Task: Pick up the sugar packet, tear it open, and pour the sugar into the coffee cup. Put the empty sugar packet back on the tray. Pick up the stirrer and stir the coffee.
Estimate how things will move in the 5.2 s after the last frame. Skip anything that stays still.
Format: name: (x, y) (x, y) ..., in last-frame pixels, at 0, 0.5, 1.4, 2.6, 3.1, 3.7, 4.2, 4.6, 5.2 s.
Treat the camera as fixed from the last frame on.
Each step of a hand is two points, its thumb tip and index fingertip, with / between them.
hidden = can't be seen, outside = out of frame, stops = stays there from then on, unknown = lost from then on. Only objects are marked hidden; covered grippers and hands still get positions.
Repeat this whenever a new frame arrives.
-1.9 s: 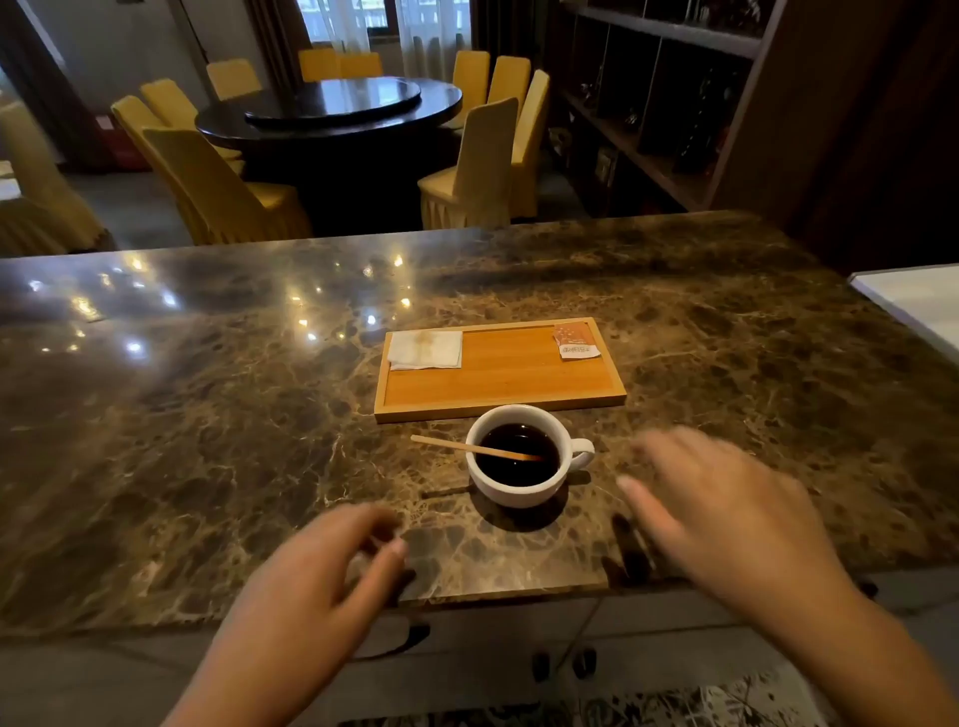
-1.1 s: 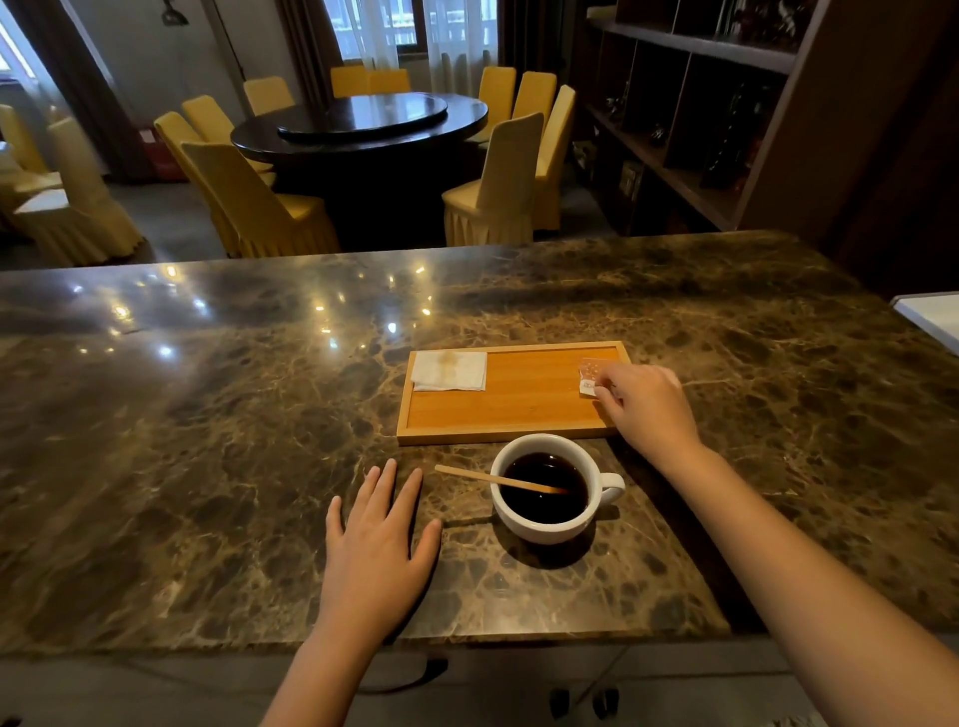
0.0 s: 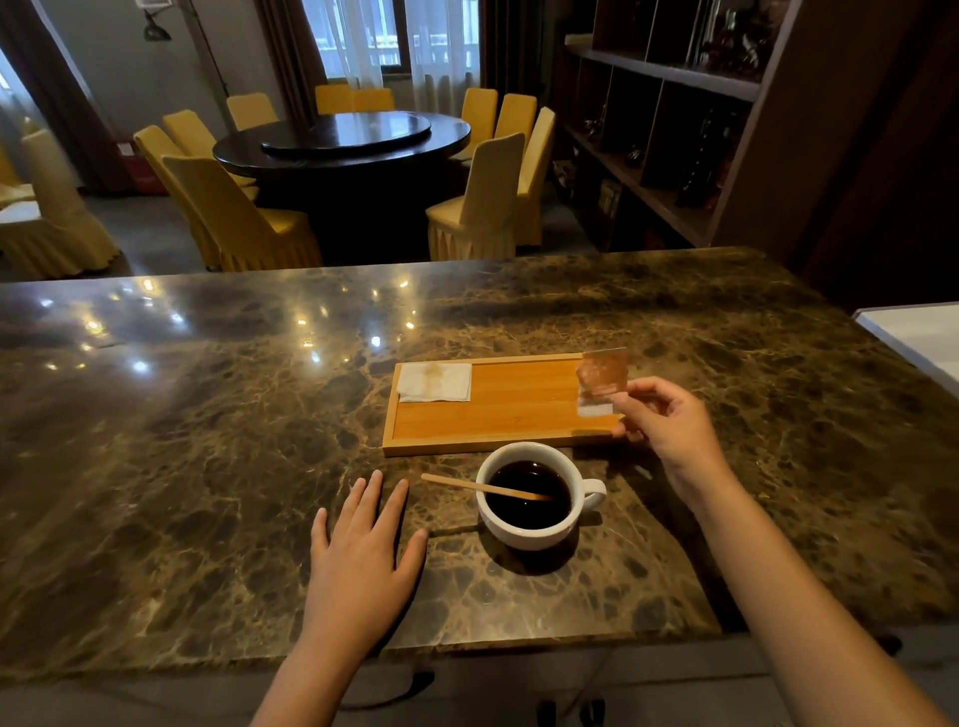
brown and white sugar packet: (601, 382) (576, 423) (568, 453) (591, 395) (583, 402) (583, 375) (585, 378) stops
wooden stirrer: (485, 487) (485, 487) (485, 487) (485, 487) (485, 487) (485, 487) (485, 487) (526, 477) (588, 460)
right hand: (613, 398)/(609, 389) (593, 405)/(583, 399) (588, 431)/(575, 425) (609, 400)/(611, 394) (594, 408)/(584, 386) (574, 405)/(566, 377) (530, 404)/(517, 378) (441, 502)/(427, 477) (607, 450)/(596, 449)

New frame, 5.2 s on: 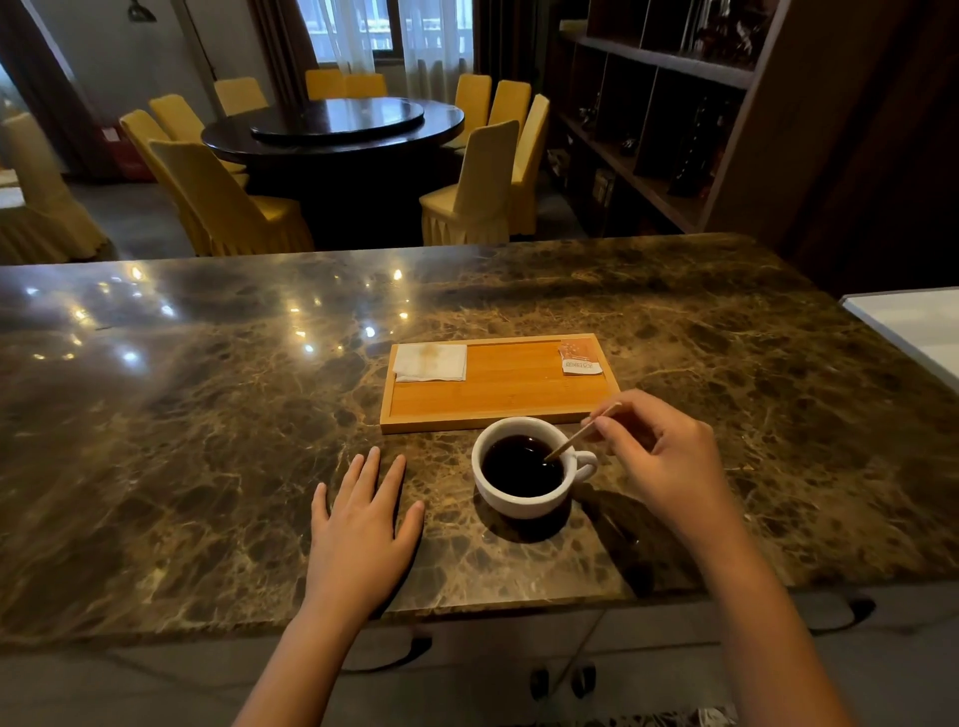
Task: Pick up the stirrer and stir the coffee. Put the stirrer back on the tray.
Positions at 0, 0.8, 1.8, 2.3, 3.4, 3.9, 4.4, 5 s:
wooden stirrer: (580, 433) (580, 447) (570, 464) (578, 450) (599, 433) (586, 365) (445, 360) (426, 389)
right hand: (598, 420)/(587, 420) (593, 442)/(580, 445) (590, 443)/(578, 450) (588, 441)/(575, 445) (627, 408)/(608, 398) (612, 345)/(599, 330) (452, 346)/(438, 335) (430, 411)/(431, 402)

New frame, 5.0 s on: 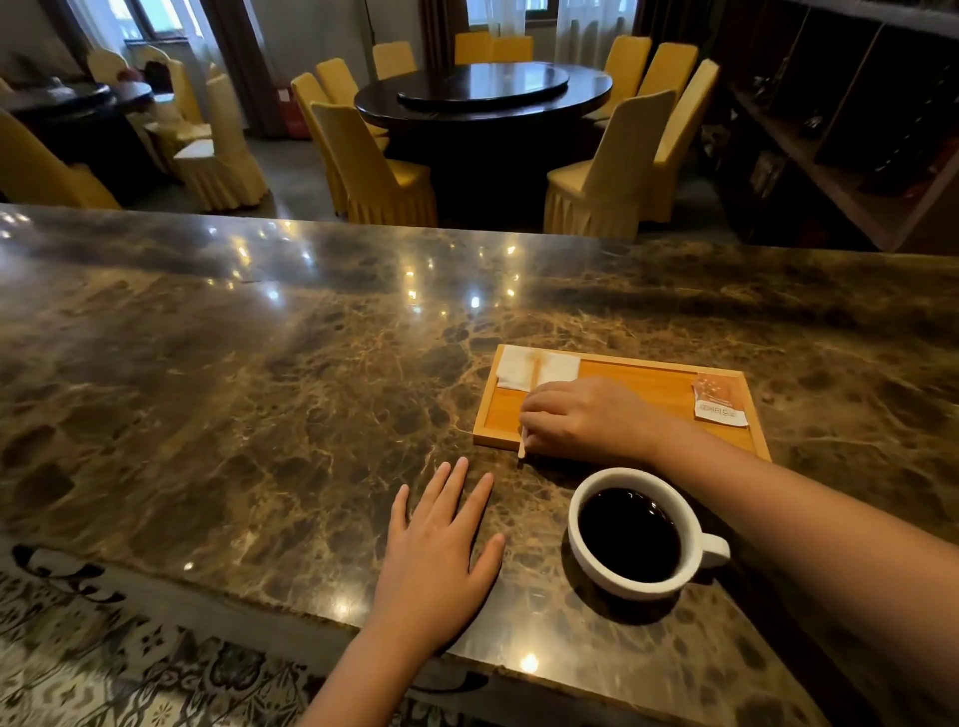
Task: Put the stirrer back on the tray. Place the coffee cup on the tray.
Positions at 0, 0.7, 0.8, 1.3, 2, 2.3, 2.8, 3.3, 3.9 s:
white coffee cup: (634, 535) (634, 535) (634, 535) (626, 541) (652, 477) (662, 417) (645, 408) (645, 407) (642, 391)
right hand: (528, 435)/(531, 421) (705, 522)/(684, 494) (708, 533)/(686, 510) (694, 550)/(685, 580) (733, 478)/(708, 505) (733, 423)/(699, 435) (715, 410)/(683, 428) (699, 420)/(700, 413) (706, 389)/(696, 382)

